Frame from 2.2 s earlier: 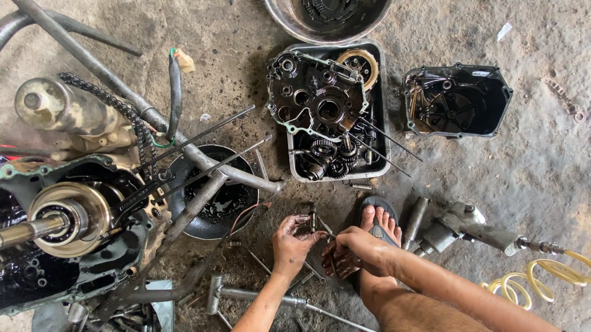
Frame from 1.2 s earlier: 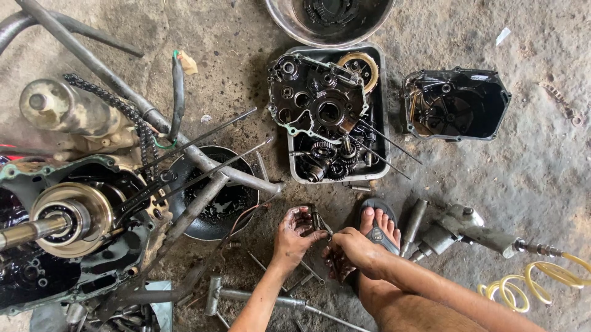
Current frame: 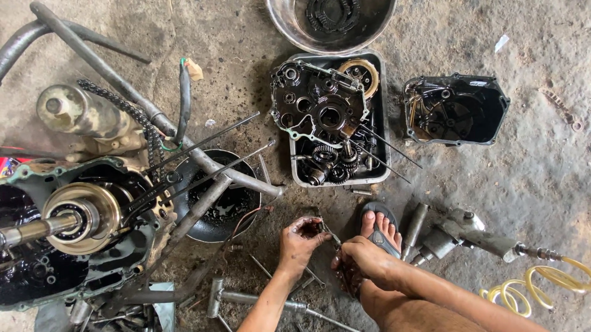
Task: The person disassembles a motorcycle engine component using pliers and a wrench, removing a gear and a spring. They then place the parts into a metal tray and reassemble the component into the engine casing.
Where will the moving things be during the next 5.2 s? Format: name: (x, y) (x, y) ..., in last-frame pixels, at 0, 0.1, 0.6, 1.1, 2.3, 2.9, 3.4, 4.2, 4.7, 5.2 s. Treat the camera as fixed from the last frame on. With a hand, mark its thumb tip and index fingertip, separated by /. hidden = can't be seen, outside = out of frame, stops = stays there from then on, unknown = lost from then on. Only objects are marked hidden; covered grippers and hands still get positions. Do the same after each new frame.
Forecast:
steel splined shaft: (312, 228) (312, 228) (312, 228) (308, 225) (323, 228) (324, 224) (353, 202) (335, 203) (338, 203) (335, 207)
metal pliers: (336, 242) (336, 242) (337, 241) (338, 238) (337, 212) (334, 203) (376, 187) (376, 178) (381, 173) (381, 171)
left hand: (331, 236)/(322, 223) (331, 236)/(323, 224) (332, 233)/(324, 225) (328, 225)/(322, 222) (330, 233)/(324, 226) (334, 227)/(330, 223) (340, 165)/(333, 160) (324, 219)/(316, 207) (320, 220)/(309, 209) (323, 224)/(312, 210)
right hand: (350, 240)/(370, 218) (349, 244)/(362, 225) (353, 246)/(370, 220) (358, 241)/(368, 226) (346, 229)/(343, 219) (331, 232)/(332, 220) (352, 206)/(357, 200) (361, 198)/(358, 187) (370, 199)/(363, 185) (368, 203)/(361, 186)

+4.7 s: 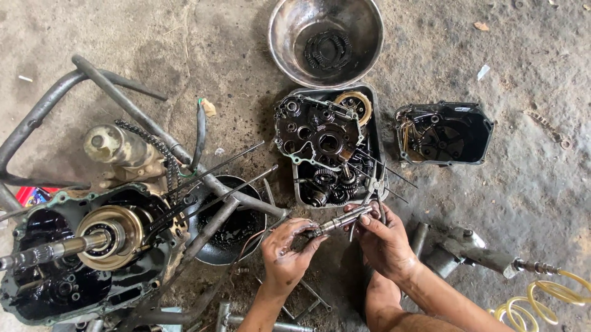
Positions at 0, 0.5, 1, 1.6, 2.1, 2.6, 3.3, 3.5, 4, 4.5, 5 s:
steel splined shaft: (338, 222) (335, 226) (339, 221) (382, 131) (353, 165) stops
metal pliers: (375, 192) (375, 190) (379, 189) (381, 158) (335, 211) hidden hidden hidden hidden hidden hidden
black engine casing half with crankshaft: (94, 254) (94, 254) (94, 254) (94, 254) (94, 254) (94, 254) (94, 254) (94, 254) (111, 243) (121, 237) (150, 235)
left hand: (321, 237)/(310, 227) (323, 240)/(312, 227) (323, 237)/(315, 226) (325, 240)/(323, 231) (328, 251)/(320, 245) (280, 309)/(282, 288) outside outside (23, 292)/outside (28, 285)/(33, 275) (81, 303)/(64, 329)
right hand: (366, 216)/(359, 204) (364, 220)/(358, 205) (364, 215)/(360, 202) (376, 156)/(392, 156) (340, 228)/(342, 223) (337, 248)/(327, 239) (268, 257)/(269, 239) (199, 222)/(207, 197) (216, 213)/(185, 170) (220, 204)/(190, 171) (216, 173)/(192, 142)

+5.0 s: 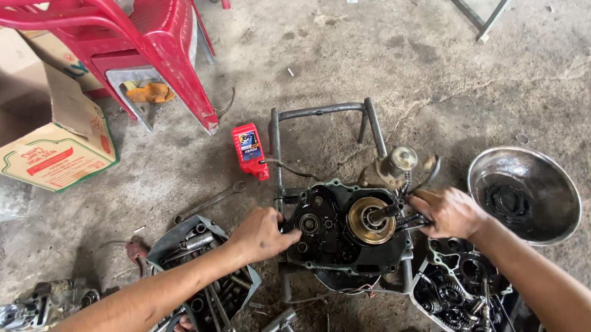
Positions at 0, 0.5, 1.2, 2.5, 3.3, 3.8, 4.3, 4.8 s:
black engine casing half with crankshaft: (351, 229) (351, 232) (350, 234) (348, 232) (350, 231) (351, 233) (340, 231) (336, 229)
left hand: (296, 234)/(272, 239) (309, 221)/(288, 203) (297, 216)/(294, 207) (316, 206)/(301, 203) (304, 233)/(291, 202) (302, 279)/(303, 228) (296, 276)/(303, 226) (300, 272)/(307, 222)
right hand: (413, 227)/(412, 196) (420, 227)/(413, 194) (419, 225)/(413, 192) (416, 224)/(411, 190) (414, 225)/(411, 192) (418, 228)/(411, 193) (418, 229)/(411, 193) (487, 294)/(473, 280)

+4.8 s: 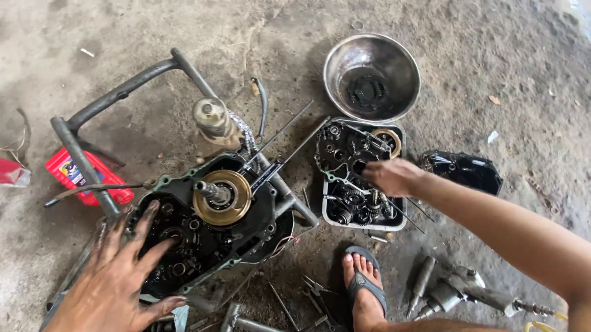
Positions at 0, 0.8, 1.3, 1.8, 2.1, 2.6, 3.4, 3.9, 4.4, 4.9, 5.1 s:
steel splined shaft: (382, 198) (382, 198) (382, 198) (383, 192) (359, 186) (190, 286) (79, 323) (90, 320) (90, 317) (141, 277) (257, 248)
left hand: (181, 301)/(164, 240) (176, 289)/(169, 240) (177, 288)/(169, 241) (179, 287)/(170, 241) (186, 297)/(164, 266) (165, 331)/(126, 302) outside outside outside outside (86, 310)/(59, 288)
right hand: (378, 185)/(365, 179) (351, 183)/(343, 182) (379, 181)/(382, 179) (374, 184)/(390, 187) (364, 169)/(363, 175) (248, 248)/(237, 227) (145, 281)/(133, 259) (144, 292)/(135, 269) (151, 282)/(146, 262) (205, 246)/(193, 224) (270, 249)/(257, 226)

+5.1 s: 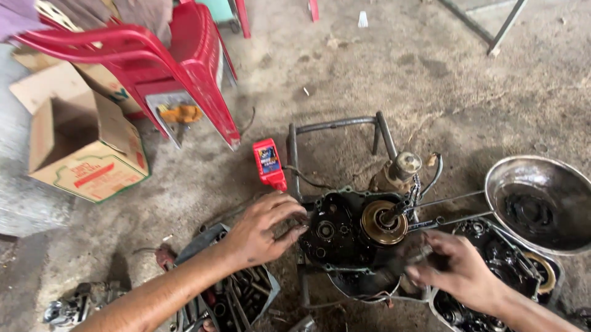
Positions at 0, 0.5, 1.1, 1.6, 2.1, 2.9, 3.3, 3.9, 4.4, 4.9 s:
steel splined shaft: (404, 267) (438, 330) (451, 325) stops
left hand: (300, 232)/(301, 211) (313, 235)/(329, 201) (328, 234)/(328, 208) (339, 224)/(338, 224) (319, 241)/(333, 208) (314, 246)/(325, 210) (312, 247)/(328, 200) (314, 248)/(327, 202) (311, 250)/(330, 204) (312, 252)/(330, 208)
right hand: (409, 276)/(403, 255) (433, 324)/(430, 315) (450, 309)/(455, 293) (447, 311)/(449, 293) (445, 313)/(446, 299) (444, 313)/(446, 298) (446, 312)/(446, 300) (449, 311)/(447, 304) (449, 313)/(450, 300) (448, 309)/(448, 307)

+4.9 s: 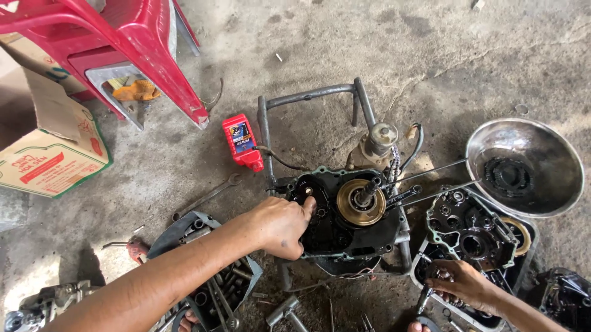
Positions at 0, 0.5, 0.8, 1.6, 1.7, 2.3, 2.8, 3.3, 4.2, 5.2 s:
steel splined shaft: (427, 293) (463, 284) (465, 286) (462, 287) (463, 286) (466, 278) (463, 278) (462, 278) (477, 281) (477, 281)
left hand: (284, 243)/(302, 192) (300, 196)/(281, 152) (286, 209)/(280, 159) (284, 207)/(282, 159) (288, 210)/(284, 160) (347, 209)/(348, 184) (359, 220)/(358, 179) (359, 225)/(358, 178) (353, 242)/(344, 238) (355, 241)/(344, 236)
right hand: (428, 279)/(427, 276) (462, 271)/(462, 259) (466, 273)/(466, 264) (461, 274)/(463, 267) (463, 273)/(465, 261) (465, 266)/(470, 267) (463, 265)/(470, 260) (462, 264)/(472, 259) (413, 193)/(413, 187) (410, 189)/(407, 185)

